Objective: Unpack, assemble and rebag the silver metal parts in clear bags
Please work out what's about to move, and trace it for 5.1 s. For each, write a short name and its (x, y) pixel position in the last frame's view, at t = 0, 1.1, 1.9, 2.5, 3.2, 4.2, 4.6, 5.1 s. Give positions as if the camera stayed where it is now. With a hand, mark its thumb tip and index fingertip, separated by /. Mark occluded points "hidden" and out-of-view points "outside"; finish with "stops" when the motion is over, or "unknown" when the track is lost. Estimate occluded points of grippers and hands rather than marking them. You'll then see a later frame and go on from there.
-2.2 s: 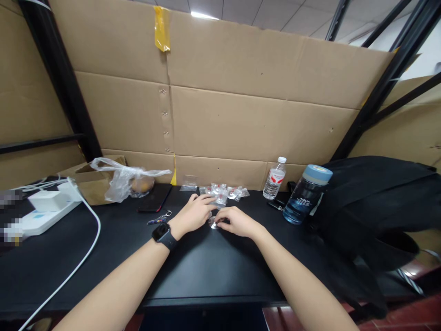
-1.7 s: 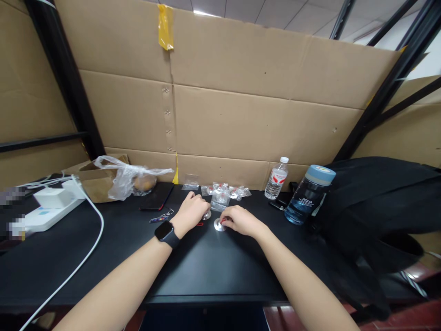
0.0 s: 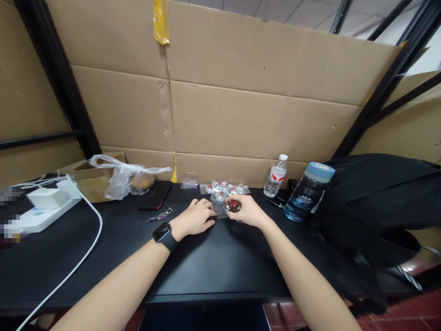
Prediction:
silver metal disc with red loop: (234, 206) (231, 214) (226, 206) (230, 204) (220, 208) (218, 209) (219, 207) (236, 198)
silver metal disc with red loop: (233, 206) (230, 214) (225, 206) (229, 204) (218, 208) (217, 209) (218, 207) (235, 198)
small clear plastic bag: (220, 210) (219, 212) (219, 218) (218, 214) (218, 208) (218, 209) (218, 208) (234, 199)
left hand: (214, 221)/(217, 218) (205, 220)/(220, 226) (205, 222)/(221, 228) (210, 216)/(214, 211) (208, 206)/(212, 199) (209, 209)/(211, 210) (209, 207)/(212, 207) (195, 218)/(196, 220)
right hand: (229, 214)/(225, 205) (224, 223)/(226, 219) (222, 210)/(223, 204) (227, 208)/(223, 206) (227, 208)/(222, 199) (223, 210)/(222, 207) (226, 210)/(225, 208) (240, 202)/(239, 196)

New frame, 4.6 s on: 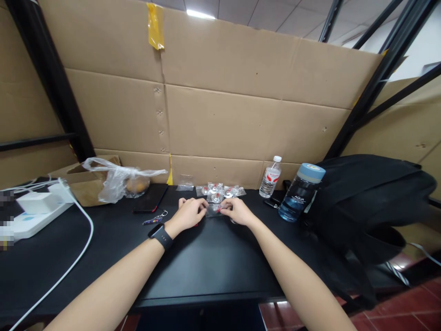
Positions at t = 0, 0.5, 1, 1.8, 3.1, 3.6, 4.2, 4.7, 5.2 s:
silver metal disc with red loop: (215, 209) (232, 200) hidden hidden hidden hidden hidden hidden hidden
silver metal disc with red loop: (214, 209) (231, 200) hidden hidden hidden hidden hidden hidden hidden
small clear plastic bag: (214, 210) (230, 201) (228, 200) hidden hidden hidden hidden hidden hidden
silver metal disc: hidden (235, 217) (236, 216) (224, 208) (221, 202) (216, 202) (215, 215) stops
small red loop: hidden (186, 225) (194, 216) (206, 202) (211, 201) (211, 203) (217, 212) (217, 217) (217, 217)
small red loop: hidden (193, 225) (193, 225) (193, 225) (193, 225) (193, 225) (193, 225) (198, 222) (204, 212)
left hand: (205, 209)/(207, 208) (191, 220)/(191, 221) (187, 216)/(188, 219) (204, 203)/(206, 203) (210, 204)/(212, 205) (210, 201)/(213, 198) (200, 214)/(199, 215) (196, 217)/(195, 221) (205, 212)/(206, 213)
right hand: (221, 211)/(221, 209) (236, 204)/(235, 197) (238, 226)/(230, 214) (222, 216)/(218, 197) (214, 207)/(215, 202) (217, 204)/(217, 206) (218, 206)/(217, 209) (226, 210)/(225, 208) (236, 228)/(231, 216)

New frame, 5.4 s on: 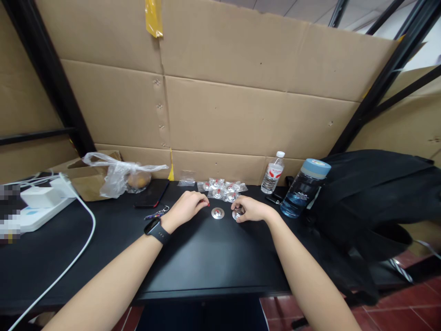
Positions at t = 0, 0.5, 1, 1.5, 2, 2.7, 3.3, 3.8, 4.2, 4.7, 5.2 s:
silver metal disc: (218, 213) (218, 213) (218, 213) (218, 213) (218, 213) (218, 213) (217, 203) (215, 204) (214, 203) (215, 203) (222, 203)
silver metal disc: (238, 213) (232, 198) (221, 197) (217, 195) (214, 198) (208, 204) (214, 202) (213, 204) (213, 203) (213, 203) (220, 203)
small red loop: (218, 212) (218, 212) (218, 212) (218, 212) (219, 212) (221, 212) (222, 201) (220, 202) (219, 202) (220, 202) (226, 203)
small red loop: (207, 204) (208, 197) (212, 195) (214, 195) (212, 196) (206, 203) (209, 201) (206, 202) (207, 201) (208, 203) (213, 205)
left hand: (208, 203)/(208, 206) (210, 197)/(209, 200) (211, 197)/(213, 198) (213, 198)/(214, 198) (216, 204)/(216, 199) (209, 202)/(209, 204) (215, 203)/(215, 204) (213, 203)/(213, 203) (213, 203)/(213, 203) (211, 205)/(212, 203) (188, 195)/(187, 190)
right hand: (239, 223)/(232, 211) (226, 208)/(223, 196) (213, 207)/(217, 195) (218, 197)/(216, 201) (217, 204)/(217, 207) (220, 212)/(218, 212) (217, 201)/(220, 201) (214, 204)/(213, 197) (214, 202)/(213, 194) (212, 210)/(211, 196) (215, 210)/(213, 196)

